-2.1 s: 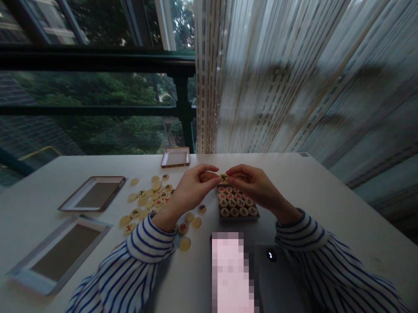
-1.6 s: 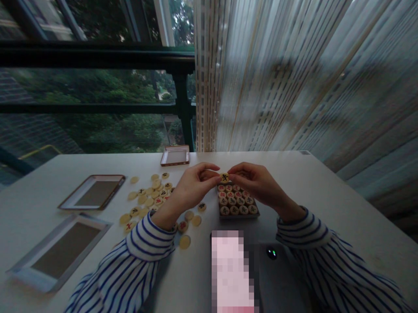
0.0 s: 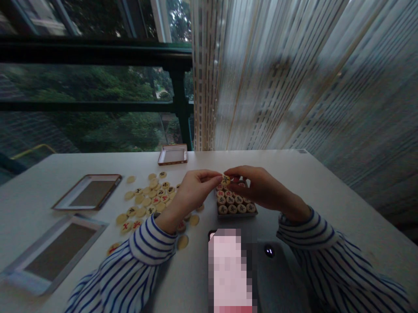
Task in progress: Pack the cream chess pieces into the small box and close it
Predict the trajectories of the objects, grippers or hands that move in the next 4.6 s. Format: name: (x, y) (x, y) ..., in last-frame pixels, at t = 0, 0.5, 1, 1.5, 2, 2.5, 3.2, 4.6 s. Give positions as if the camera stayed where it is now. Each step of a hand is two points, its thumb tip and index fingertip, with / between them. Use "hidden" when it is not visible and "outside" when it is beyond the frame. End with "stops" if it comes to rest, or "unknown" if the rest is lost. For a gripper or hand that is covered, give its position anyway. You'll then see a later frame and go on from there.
cream chess piece with black character: (226, 180) (229, 182) (234, 181) (244, 182) (247, 185) stops
left hand: (223, 178)/(225, 177) (227, 180)/(228, 180) (226, 182)/(226, 180) (225, 185)/(225, 184) (222, 185)/(222, 184) stops
right hand: (229, 187)/(223, 179) (230, 188)/(224, 181) (237, 185)/(233, 179) (244, 186)/(243, 185) (247, 190)/(244, 187) (246, 191)/(244, 188) stops

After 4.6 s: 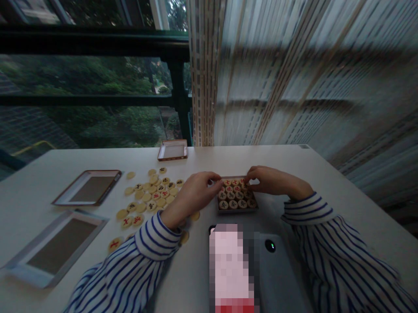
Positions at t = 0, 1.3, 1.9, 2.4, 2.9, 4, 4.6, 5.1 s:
left hand: (224, 182)/(223, 182) (204, 162)/(203, 160) (198, 156)/(197, 152) (175, 173)/(176, 169) (145, 185)/(148, 181) (168, 224)/(172, 213) (169, 225)/(177, 216) (170, 222)/(178, 208)
right hand: (250, 188)/(244, 187) (247, 166)/(244, 167) (234, 175)/(231, 177) (227, 183)/(223, 183) (241, 163)/(233, 154) (193, 213)/(190, 211) (191, 223)/(185, 222) (192, 222)/(185, 219)

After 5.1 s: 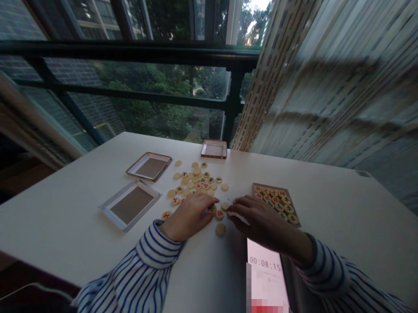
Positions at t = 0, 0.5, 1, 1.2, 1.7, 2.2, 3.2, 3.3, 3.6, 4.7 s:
cream chess piece with black character: (212, 209) (210, 201) (221, 190) (229, 181) (257, 167) (263, 171) (272, 172) (272, 172) (272, 171) (275, 173)
left hand: (212, 213)/(220, 202) (213, 206)/(217, 193) (222, 196)/(226, 182) (230, 186)/(235, 170) (259, 172)/(267, 154) (265, 175)/(273, 158) (275, 177)/(269, 169) (275, 175)/(270, 169) (272, 170)/(271, 168) (274, 171)/(273, 169)
right hand: (234, 218)/(226, 214) (237, 215)/(231, 211) (258, 198)/(251, 192) (266, 193)/(259, 188) (282, 183)/(274, 182) (284, 172)/(281, 174) (279, 171)/(280, 169) (279, 171)/(280, 170) (280, 172)/(275, 166) (277, 182)/(273, 169)

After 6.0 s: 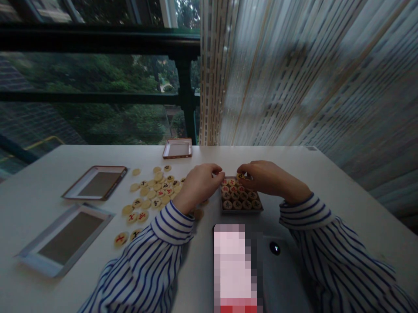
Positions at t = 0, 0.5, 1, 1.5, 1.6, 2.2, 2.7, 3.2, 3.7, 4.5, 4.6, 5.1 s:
cream chess piece with black character: (243, 177) (246, 181) (245, 183) (245, 185) (245, 185) (245, 186) (245, 186) (244, 185) (244, 185) hidden hidden hidden
left hand: (225, 173)/(223, 173) (226, 175)/(223, 174) (227, 176)/(223, 174) (226, 177)/(223, 174) (226, 177)/(223, 174) (226, 177)/(222, 175) (226, 176)/(221, 174) (222, 173)/(218, 171) (200, 156)/(199, 157) (189, 150)/(190, 149) (188, 149)/(190, 149) (173, 162)/(176, 157)
right hand: (241, 180)/(240, 176) (240, 182)/(241, 181) (242, 186)/(240, 186) (246, 187)/(241, 189) (245, 187)/(241, 189) (249, 187)/(243, 190) (249, 187)/(240, 189) (248, 186)/(241, 188) (245, 169)/(240, 170) (240, 169)/(234, 167) (239, 169)/(233, 167) (230, 177)/(224, 175)

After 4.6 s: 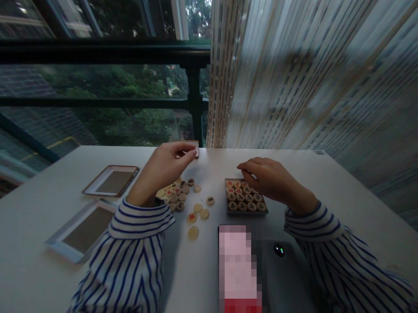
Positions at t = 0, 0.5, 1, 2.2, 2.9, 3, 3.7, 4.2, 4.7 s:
cream chess piece with black character: hidden hidden hidden (178, 175) (176, 169) (177, 168) (197, 167) (210, 169) (222, 156)
left hand: (197, 151)/(198, 151) (182, 163)/(185, 159) (171, 171)/(176, 168) (180, 178)/(182, 173) (178, 169)/(181, 160) (179, 167)/(182, 159) (202, 171)/(203, 158) (212, 174)/(212, 163) (226, 159)/(224, 151)
right hand: (245, 172)/(238, 170) (236, 179)/(230, 176) (218, 178)/(214, 177) (194, 174)/(192, 174) (200, 172)/(197, 171) (201, 171)/(198, 170) (222, 172)/(217, 169) (235, 167)/(229, 163) (242, 161)/(235, 158)

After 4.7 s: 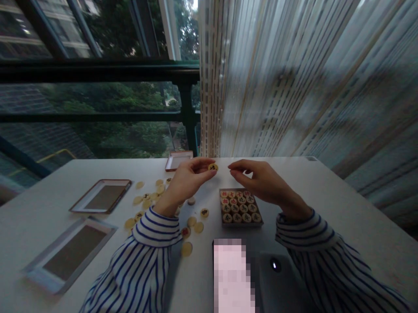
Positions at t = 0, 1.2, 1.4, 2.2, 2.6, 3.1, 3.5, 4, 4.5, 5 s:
cream chess piece with black character: (213, 168) (225, 174) (226, 176) (228, 182) (231, 187) (233, 193) stops
left hand: (217, 171)/(215, 162) (225, 173)/(227, 171) (225, 174)/(227, 171) (225, 181)/(229, 182) (221, 183)/(223, 182) (218, 184)/(221, 185) stops
right hand: (233, 172)/(227, 169) (229, 178)/(222, 173) (228, 180)/(224, 174) (228, 185)/(226, 181) (230, 188)/(229, 185) (237, 196)/(234, 196) (235, 198)/(236, 199) stops

